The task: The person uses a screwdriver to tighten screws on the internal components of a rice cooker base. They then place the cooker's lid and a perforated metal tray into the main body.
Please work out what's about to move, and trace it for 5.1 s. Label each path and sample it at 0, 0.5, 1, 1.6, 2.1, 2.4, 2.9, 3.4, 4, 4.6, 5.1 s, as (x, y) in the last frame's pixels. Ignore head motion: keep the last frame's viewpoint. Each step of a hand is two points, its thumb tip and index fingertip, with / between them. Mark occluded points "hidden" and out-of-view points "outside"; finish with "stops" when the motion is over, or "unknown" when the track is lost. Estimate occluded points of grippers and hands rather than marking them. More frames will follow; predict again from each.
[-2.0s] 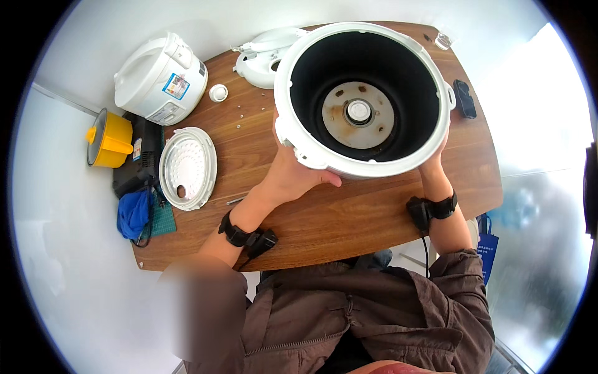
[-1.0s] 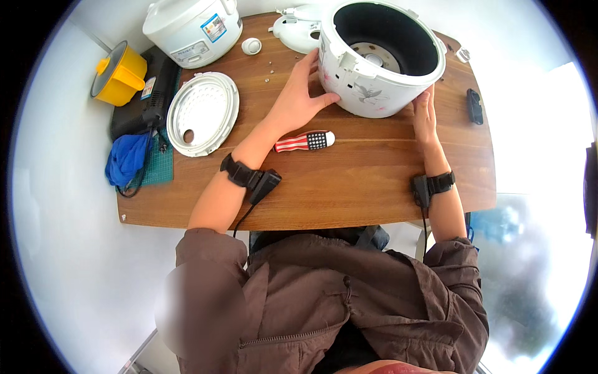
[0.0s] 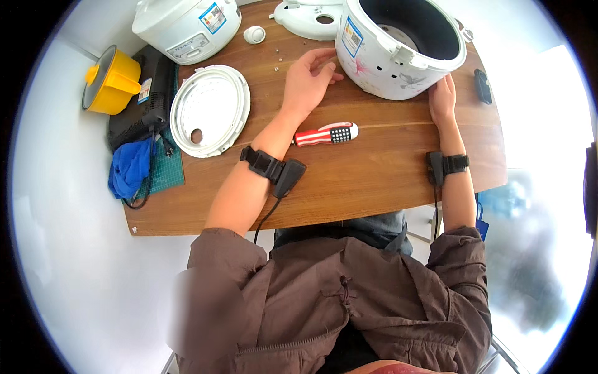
white floral rice cooker body: (398, 45) (398, 43) (398, 43) (398, 43) (398, 43) (398, 43) (398, 43) (398, 43) (398, 43) (399, 40) (429, 30)
perforated round metal plate: (210, 111) (210, 111) (210, 111) (210, 111) (210, 111) (210, 111) (210, 111) (203, 109) (226, 94) stops
white plastic lid ring: (210, 111) (210, 111) (210, 111) (210, 111) (210, 111) (210, 111) (210, 111) (203, 109) (227, 94) stops
left hand: (332, 66)/(335, 53) (329, 64)/(333, 52) (328, 86)/(330, 64) (328, 67)/(331, 50) (326, 69)/(330, 53) (328, 68)/(332, 52) (306, 64)/(301, 41) (243, 89)/(222, 64) (254, 93)/(253, 60) (252, 99)/(250, 68) (253, 104)/(251, 71)
right hand: (440, 66)/(431, 56) (440, 67)/(431, 57) (446, 107)/(445, 95) (434, 65)/(422, 55) (437, 66)/(424, 55) (438, 66)/(426, 57) (436, 63)/(423, 57) (429, 58)/(419, 52) (432, 63)/(424, 56) (391, 68)/(408, 49) (446, 53)/(454, 41)

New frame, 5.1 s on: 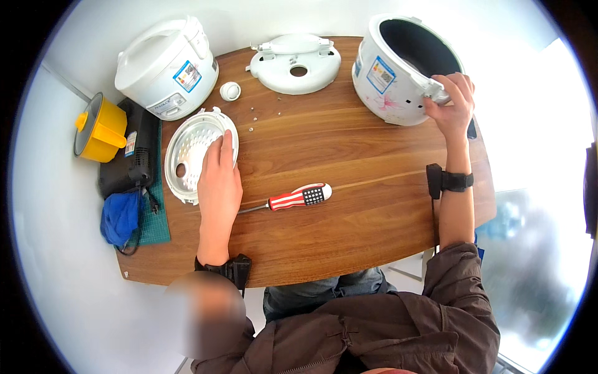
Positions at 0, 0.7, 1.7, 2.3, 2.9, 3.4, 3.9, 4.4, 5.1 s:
stars-and-stripes screwdriver: (285, 201) (285, 201) (337, 103) (336, 111) (362, 126) (372, 111) (368, 114) (366, 114) (362, 121)
perforated round metal plate: (200, 156) (199, 157) (193, 160) (192, 157) (298, 128) (314, 149) (321, 165) (323, 168) (317, 170)
white plastic lid ring: (201, 156) (200, 157) (193, 159) (192, 156) (287, 118) (313, 144) (320, 161) (322, 165) (315, 165)
left hand: (231, 165)/(227, 133) (232, 165)/(228, 132) (262, 154)/(258, 124) (211, 164)/(201, 140) (236, 138)/(239, 117) (279, 145)/(266, 127) (296, 159)/(273, 142) (314, 185)/(306, 146) (315, 213)/(339, 183)
right hand: (424, 94)/(433, 80) (312, 208)/(295, 175) (353, 112)/(338, 112) (336, 132)/(329, 120) (360, 106)/(340, 106) (350, 116)/(347, 107) (352, 123)/(358, 122) (353, 121)/(358, 113) (362, 122)/(361, 112)

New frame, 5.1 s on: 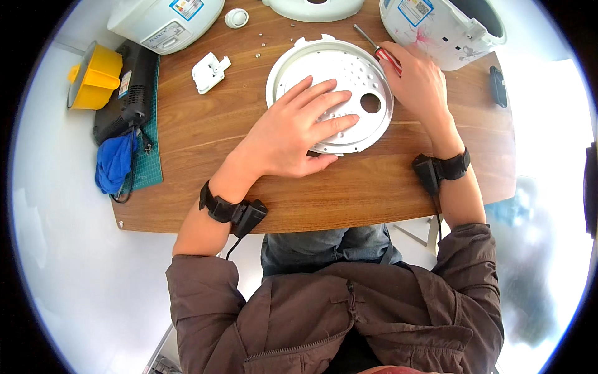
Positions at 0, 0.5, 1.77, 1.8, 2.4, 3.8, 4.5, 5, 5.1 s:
perforated round metal plate: (332, 97) (335, 106) (340, 67) (340, 66) (343, 73) (319, 76) (320, 78) (319, 74) (319, 73)
white plastic lid ring: (330, 95) (332, 95) (334, 93) (334, 92) (326, 79) (322, 77) (322, 78) (322, 73) (321, 68)
left hand: (325, 152)/(357, 119) (332, 131)/(355, 116) (283, 72)/(276, 61) (282, 70)/(275, 59) (253, 56)/(268, 44) (275, 64)/(266, 46) (284, 68)/(276, 50) (279, 69)/(264, 50) (278, 73)/(258, 50)
right hand: (387, 58)/(386, 49) (377, 77)/(367, 63) (392, 50)/(393, 32) (393, 50)/(393, 32) (396, 52)/(394, 38) (364, 66)/(365, 51) (363, 68)/(367, 51) (364, 71)/(374, 47) (366, 73)/(380, 48)

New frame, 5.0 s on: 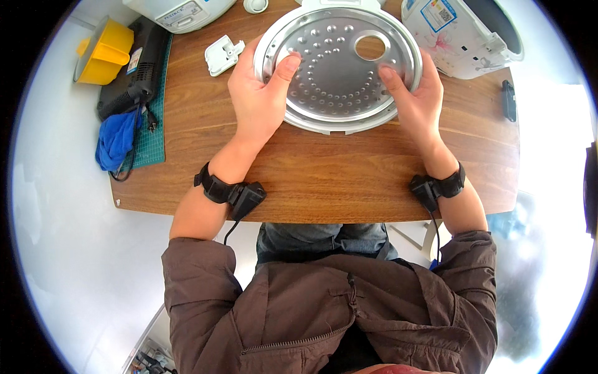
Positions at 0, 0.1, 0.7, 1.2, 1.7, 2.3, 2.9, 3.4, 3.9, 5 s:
perforated round metal plate: (338, 67) (339, 66) (342, 71) (340, 71) (340, 71) (341, 72) (342, 73) (350, 84) (338, 72) (345, 75)
white plastic lid ring: (337, 66) (338, 62) (342, 77) (340, 77) (340, 77) (340, 78) (341, 79) (350, 83) (337, 73) (344, 75)
left hand: (297, 58)/(282, 38) (296, 61)/(276, 37) (298, 81)/(276, 81) (300, 89)/(274, 86) (300, 89)/(273, 87) (306, 87)/(260, 83) (307, 88)/(263, 82) (303, 87)/(256, 66) (296, 56)/(277, 55) (302, 63)/(290, 50)
right hand: (381, 69)/(392, 47) (383, 72)/(398, 48) (393, 92)/(408, 89) (397, 94)/(403, 94) (395, 95)/(403, 95) (395, 97)/(404, 93) (392, 100)/(403, 92) (397, 86)/(427, 69) (380, 67)/(391, 52) (385, 58)/(394, 44)

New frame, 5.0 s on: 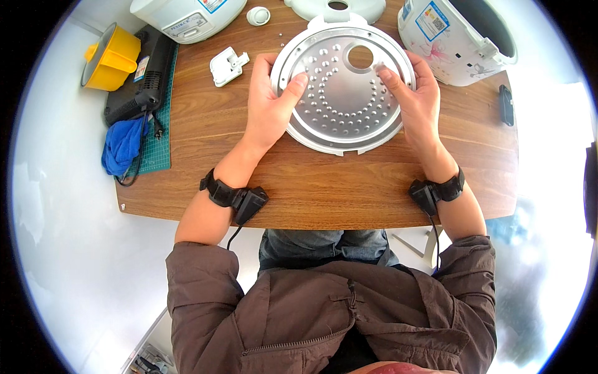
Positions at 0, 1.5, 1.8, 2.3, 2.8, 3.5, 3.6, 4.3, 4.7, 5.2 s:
perforated round metal plate: (344, 86) (350, 94) (367, 134) (356, 92) (445, 103) (346, 152) (343, 129) (356, 83) (352, 87) (349, 85)
white plastic lid ring: (343, 86) (335, 84) (334, 83) (309, 64) (319, 71) (282, 115) (301, 112) (342, 77) stops
left hand: (303, 75)/(291, 62) (300, 73)/(284, 61) (292, 66)/(278, 60) (255, 53)/(253, 54) (257, 53)/(276, 58) (339, 112)/(349, 115) (336, 102)/(345, 103) (266, 67)/(293, 60) (312, 79)/(305, 63) (310, 77)/(302, 65)
right hand: (382, 69)/(391, 55) (392, 69)/(390, 40) (394, 86)/(381, 44) (397, 63)/(392, 58) (427, 62)/(414, 73) (381, 90)/(358, 78) (385, 78)/(365, 71) (403, 60)/(393, 58) (403, 63)/(404, 57) (398, 63)/(413, 49)

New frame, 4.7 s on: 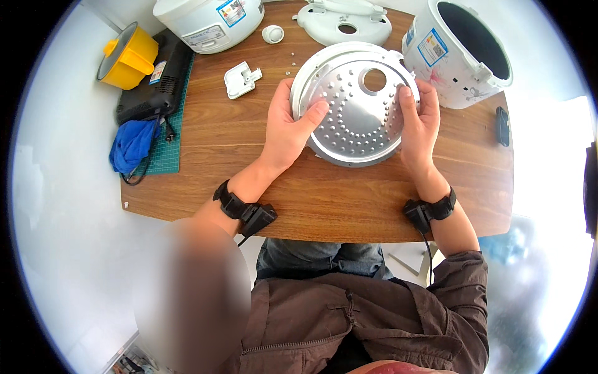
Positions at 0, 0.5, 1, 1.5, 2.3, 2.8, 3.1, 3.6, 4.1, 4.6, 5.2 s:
perforated round metal plate: (356, 108) (353, 107) (344, 107) (341, 106) (339, 104) (340, 104) (340, 103) (339, 103) (339, 103) (337, 103) (344, 102)
white plastic lid ring: (351, 101) (350, 101) (344, 104) (341, 104) (338, 101) (339, 101) (340, 101) (339, 100) (339, 100) (338, 101) (346, 89)
left hand: (320, 100)/(315, 84) (319, 98)/(311, 86) (294, 83)/(303, 84) (293, 79)/(301, 81) (300, 83)/(298, 81) (304, 86)/(298, 81) (305, 86)/(298, 80) (304, 85)/(298, 81) (303, 85)/(296, 80) (300, 88)/(294, 78) (302, 101)/(281, 83)
right hand: (403, 88)/(405, 81) (399, 88)/(414, 74) (402, 85)/(396, 69) (395, 87)/(392, 70) (393, 88)/(383, 74) (378, 99)/(379, 80) (376, 100)/(380, 80) (375, 100)/(380, 80) (374, 104)/(380, 82) (372, 104)/(378, 84) (378, 106)/(394, 85)

